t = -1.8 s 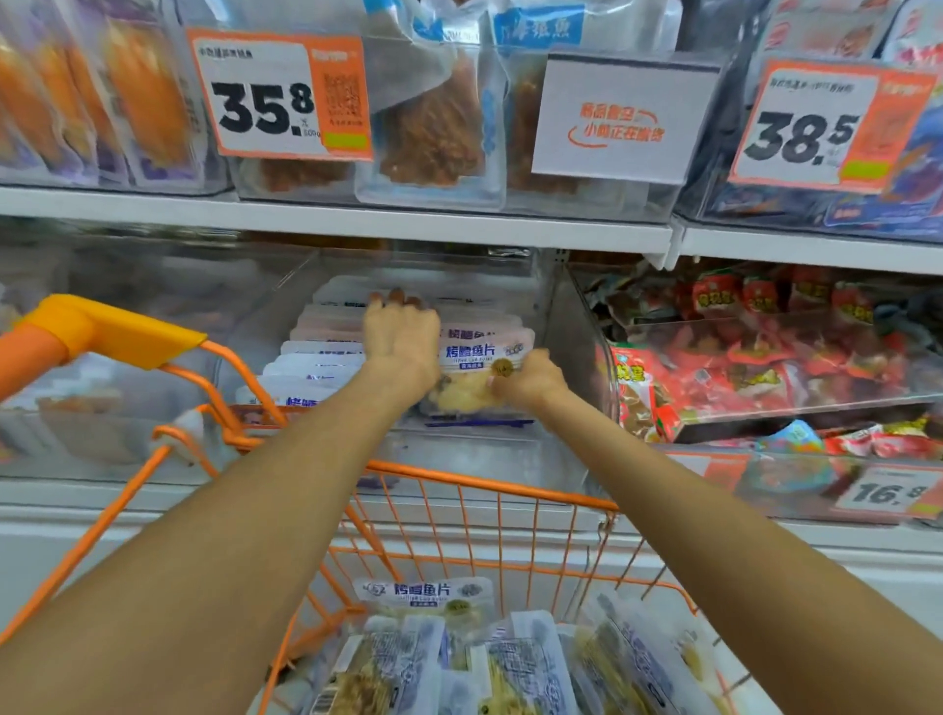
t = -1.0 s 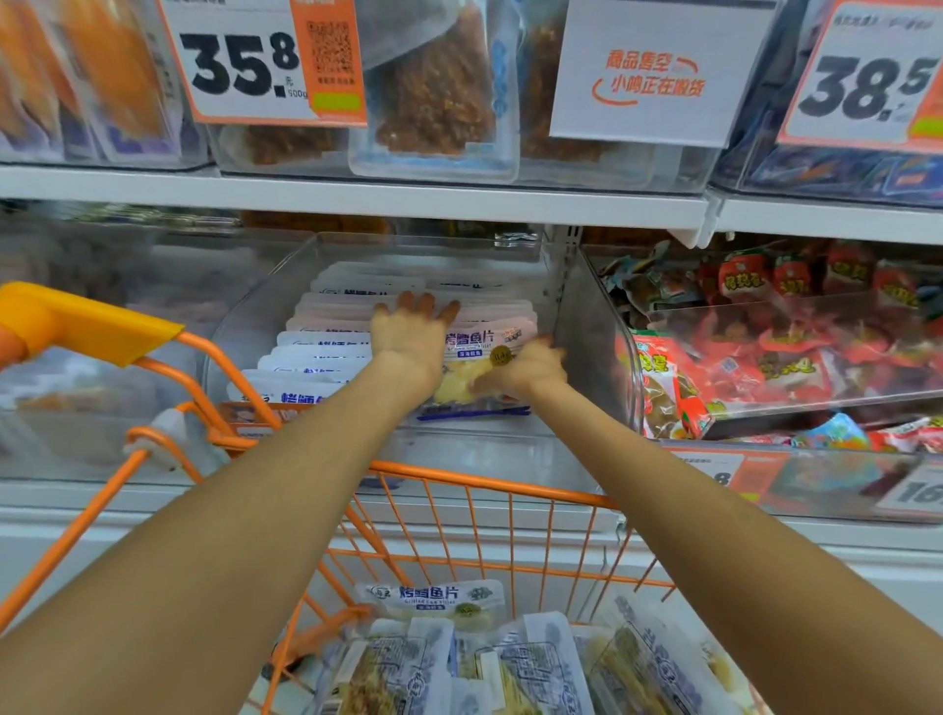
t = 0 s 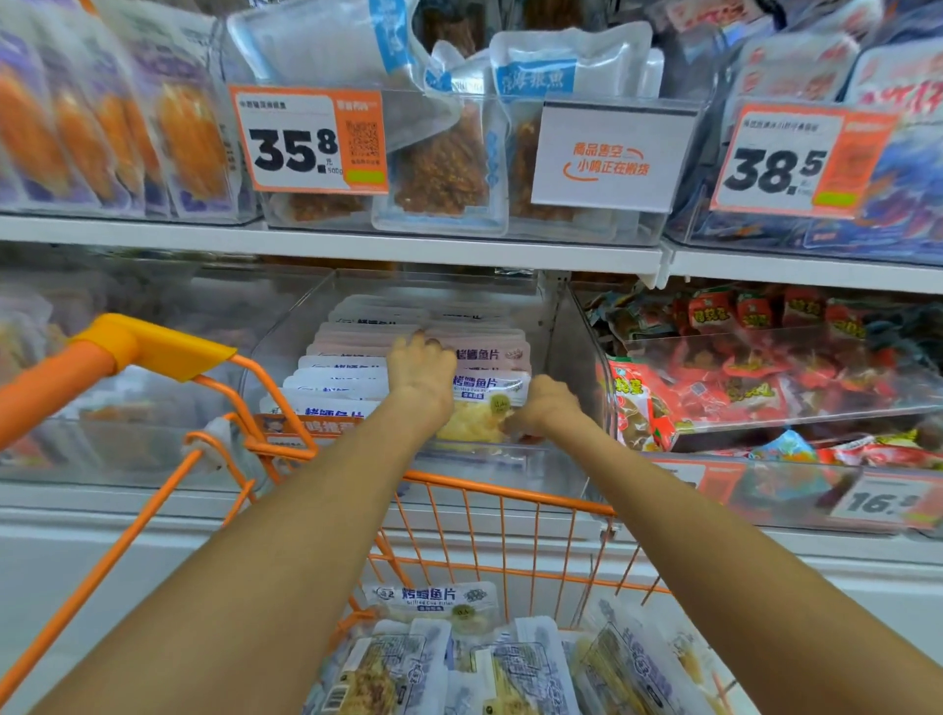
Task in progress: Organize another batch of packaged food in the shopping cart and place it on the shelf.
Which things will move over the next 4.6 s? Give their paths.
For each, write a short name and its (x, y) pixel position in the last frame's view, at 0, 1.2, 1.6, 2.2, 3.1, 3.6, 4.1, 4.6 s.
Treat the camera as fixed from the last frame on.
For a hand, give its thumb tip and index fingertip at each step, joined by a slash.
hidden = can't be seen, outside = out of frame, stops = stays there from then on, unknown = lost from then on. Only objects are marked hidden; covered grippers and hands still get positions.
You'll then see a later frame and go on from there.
white and purple cod fillet packets: hidden hidden hidden (412, 688) (414, 582) (426, 641) (477, 686) (406, 625)
left hand: (439, 391)/(442, 350) (446, 386)/(439, 330) (440, 402)/(431, 386) outside (368, 583)/(374, 587) (394, 602)/(403, 612) (504, 660)/(455, 591) (387, 599)/(367, 597)
right hand: (504, 429)/(520, 410) (511, 399)/(549, 364) (503, 446)/(505, 429) outside/(490, 646) (562, 633)/(550, 586) (544, 659)/(521, 596) (493, 647)/(495, 568) outside

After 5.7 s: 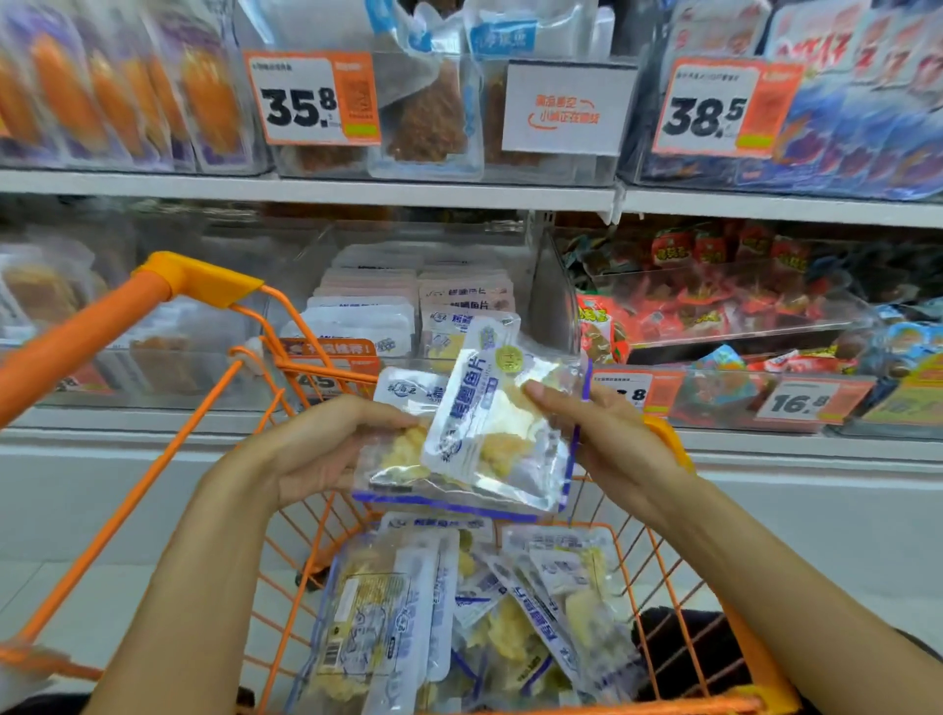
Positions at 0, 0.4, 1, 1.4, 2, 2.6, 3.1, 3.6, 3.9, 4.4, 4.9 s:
white and purple cod fillet packets: (420, 445) (488, 400) (482, 317) (475, 295) (472, 354) (464, 339) (469, 339) (470, 339) (469, 333) (462, 340) (462, 340)
left hand: (413, 426)/(445, 438) (417, 372)/(451, 383) (462, 316)/(478, 290) (461, 295)/(419, 236) (444, 364)/(446, 290) (437, 339)/(433, 270) (443, 348)/(450, 270) (437, 338)/(442, 278) (435, 308)/(437, 261) (392, 469)/(405, 460) (488, 537)/(497, 568)
right hand: (527, 393)/(519, 389) (526, 377)/(538, 375) (497, 333)/(511, 306) (481, 308)/(521, 282) (479, 365)/(495, 356) (470, 347)/(522, 302) (468, 362)/(483, 342) (488, 343)/(525, 310) (488, 332)/(527, 291) (510, 515)/(500, 504) (533, 576)/(530, 579)

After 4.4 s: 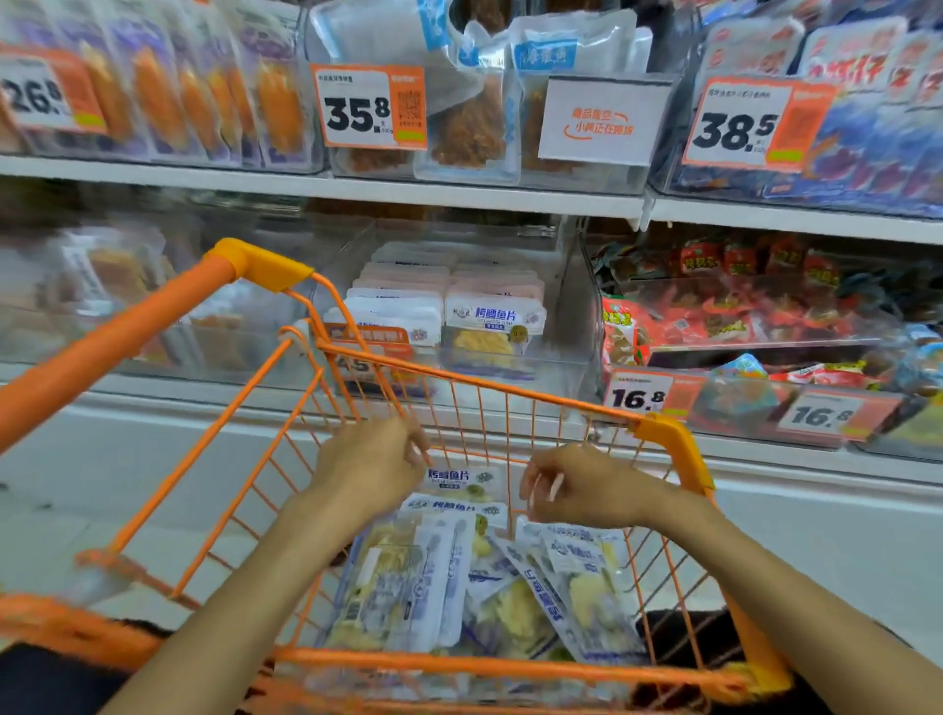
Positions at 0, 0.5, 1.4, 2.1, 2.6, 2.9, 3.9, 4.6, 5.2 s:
white and purple cod fillet packets: hidden (483, 579) (448, 501) (448, 505) (476, 501) (440, 490) (473, 492) (461, 514) (504, 330)
left hand: (417, 451)/(430, 445) (503, 524)/(510, 554) (435, 487)/(427, 489) (421, 472)/(418, 470) (468, 497)/(456, 502) (436, 481)/(419, 476) (435, 458)/(439, 469) (448, 489)/(443, 483) (480, 311)/(482, 288)
right hand: (526, 503)/(516, 493) (544, 564)/(541, 567) (537, 570)/(562, 535) (526, 561)/(520, 533) (504, 483)/(505, 487) (527, 591)/(540, 514) (508, 487)/(524, 486) (476, 537)/(481, 498) (528, 354)/(561, 315)

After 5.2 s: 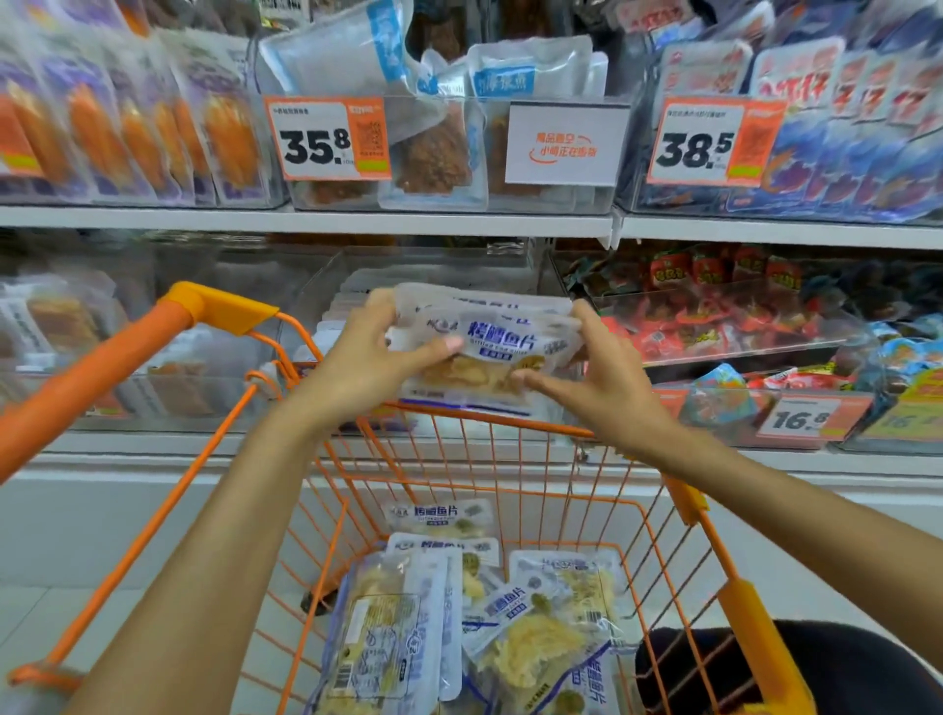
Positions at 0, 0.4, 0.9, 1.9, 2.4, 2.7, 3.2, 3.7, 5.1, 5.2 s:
white and purple cod fillet packets: (483, 354) (479, 332) (472, 354) (474, 363) (466, 367) stops
white and purple cod fillet packets: hidden hidden hidden (396, 615) (396, 615) (390, 635) (419, 600) (373, 547) (409, 536) (411, 525)
left hand: (457, 337)/(458, 313) (460, 330)/(436, 278) (446, 362)/(437, 321) (436, 356)/(431, 316) (385, 456)/(411, 462) (381, 638)/(384, 566) (414, 605)/(400, 566) (355, 504)/(370, 484) (401, 522)/(369, 501) (410, 502)/(384, 505)
right hand: (510, 377)/(540, 335) (502, 342)/(526, 291) (492, 372)/(519, 312) (495, 370)/(532, 330) (492, 522)/(492, 507) (438, 599)/(472, 615) (515, 575)/(510, 528) (476, 574)/(425, 562) (551, 618)/(493, 563) (513, 599)/(496, 581)

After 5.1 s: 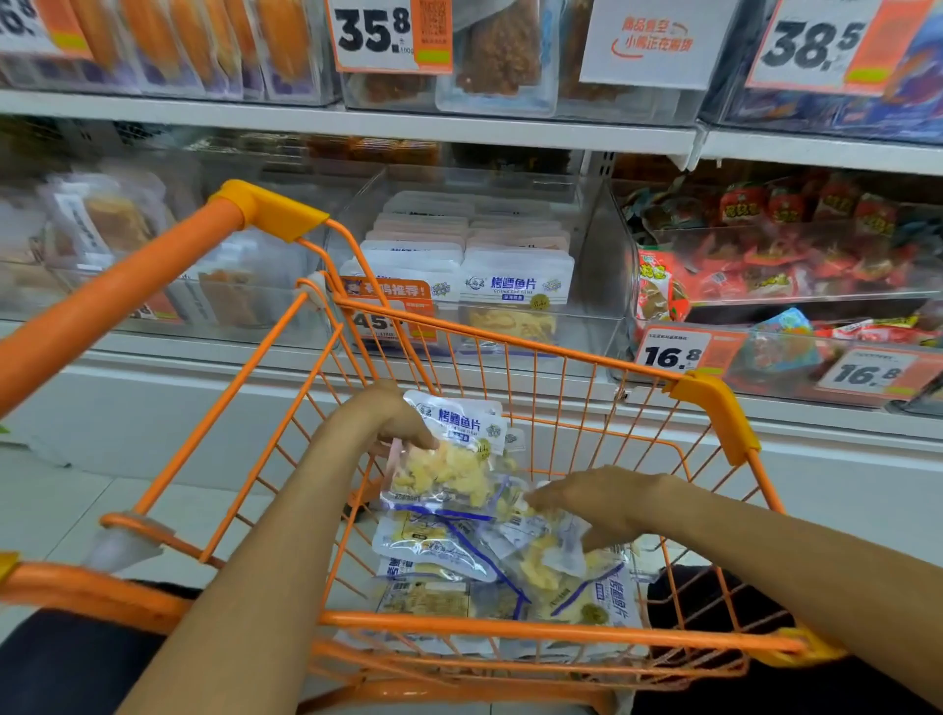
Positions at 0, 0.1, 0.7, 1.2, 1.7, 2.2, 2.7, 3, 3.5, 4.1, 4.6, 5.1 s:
white and purple cod fillet packets: (445, 457) (449, 446) (476, 422) (517, 387) (528, 240) (512, 297) (513, 309) (511, 309) (516, 316) stops
white and purple cod fillet packets: hidden hidden hidden (468, 493) (468, 493) (468, 493) (468, 493) (468, 493) (468, 493) (485, 494) (508, 511) (453, 493)
left hand: (441, 441)/(409, 421) (451, 423)/(424, 424) (441, 376)/(446, 386) (494, 323)/(514, 338) (518, 259)/(506, 214) (500, 297)/(477, 256) (490, 278)/(503, 264) (493, 291)/(494, 261) (472, 337)/(490, 348) (479, 481)/(435, 454) (462, 480)/(457, 479) (405, 451)/(401, 440)
right hand: (578, 545)/(524, 490) (544, 522)/(527, 506) (508, 408)/(515, 378) (537, 361)/(577, 313) (540, 223)/(578, 188) (534, 294)/(536, 267) (530, 291)/(528, 268) (529, 299)/(526, 268) (550, 360)/(530, 360) (548, 537)/(541, 504) (552, 585)/(593, 532) (614, 484)/(599, 484)

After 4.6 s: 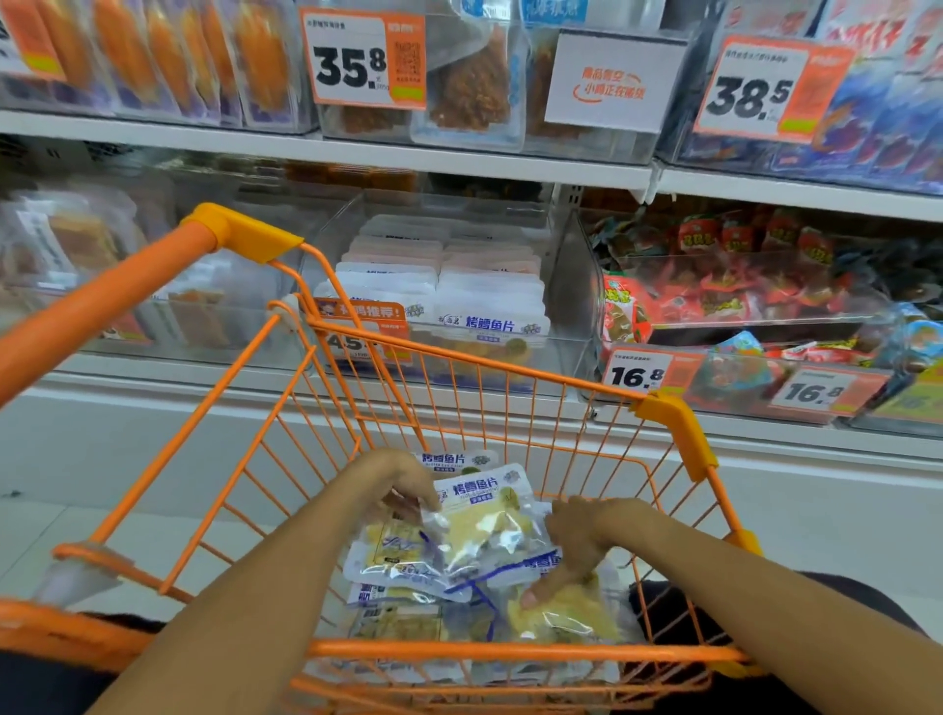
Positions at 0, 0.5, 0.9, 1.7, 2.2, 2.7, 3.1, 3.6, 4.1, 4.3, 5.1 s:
white and purple cod fillet packets: (482, 531) (427, 514) (496, 521) (508, 338) (504, 276) (506, 271) (489, 282) (493, 300) (485, 320) (489, 322) (480, 339)
left hand: (435, 500)/(431, 499) (378, 472)/(374, 460) (459, 461)/(461, 473) (479, 314)/(469, 317) (480, 269)/(476, 247) (471, 244)/(471, 232) (470, 310)/(455, 254) (470, 323)/(447, 268) (423, 293)/(450, 279) (483, 289)/(482, 285) (467, 301)/(469, 297)
right hand: (524, 604)/(565, 550) (584, 501)/(569, 501) (529, 486)/(518, 459) (535, 343)/(541, 269) (532, 280)/(539, 252) (535, 279)/(532, 245) (521, 287)/(529, 258) (515, 317)/(515, 222) (524, 313)/(499, 275) (511, 312)/(509, 289) (514, 328)/(507, 311)

